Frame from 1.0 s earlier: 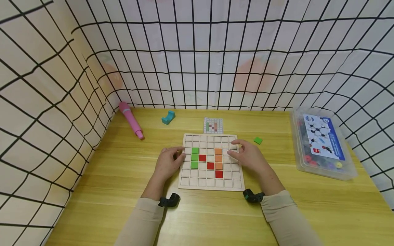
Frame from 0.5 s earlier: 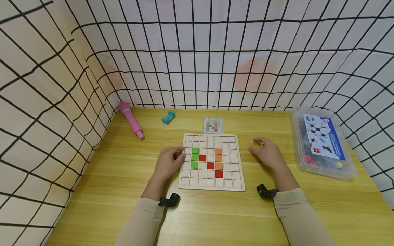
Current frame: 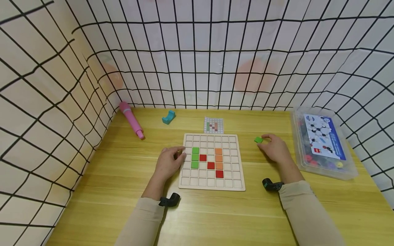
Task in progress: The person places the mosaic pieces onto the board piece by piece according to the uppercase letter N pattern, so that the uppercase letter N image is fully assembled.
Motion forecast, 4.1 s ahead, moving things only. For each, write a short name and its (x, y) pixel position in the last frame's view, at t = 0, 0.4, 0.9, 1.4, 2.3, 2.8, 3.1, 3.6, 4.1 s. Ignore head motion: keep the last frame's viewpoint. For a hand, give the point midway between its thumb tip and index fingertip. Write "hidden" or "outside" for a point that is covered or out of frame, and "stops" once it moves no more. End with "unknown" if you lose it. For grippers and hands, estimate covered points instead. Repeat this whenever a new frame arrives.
green square mosaic tile: (259, 140) (259, 140) (258, 141) (249, 140) (225, 156) (212, 167) (204, 174) (196, 173) (194, 173)
right hand: (261, 140) (262, 141) (261, 141) (252, 140) (229, 158) (215, 168) (208, 174) (200, 173) (198, 173)

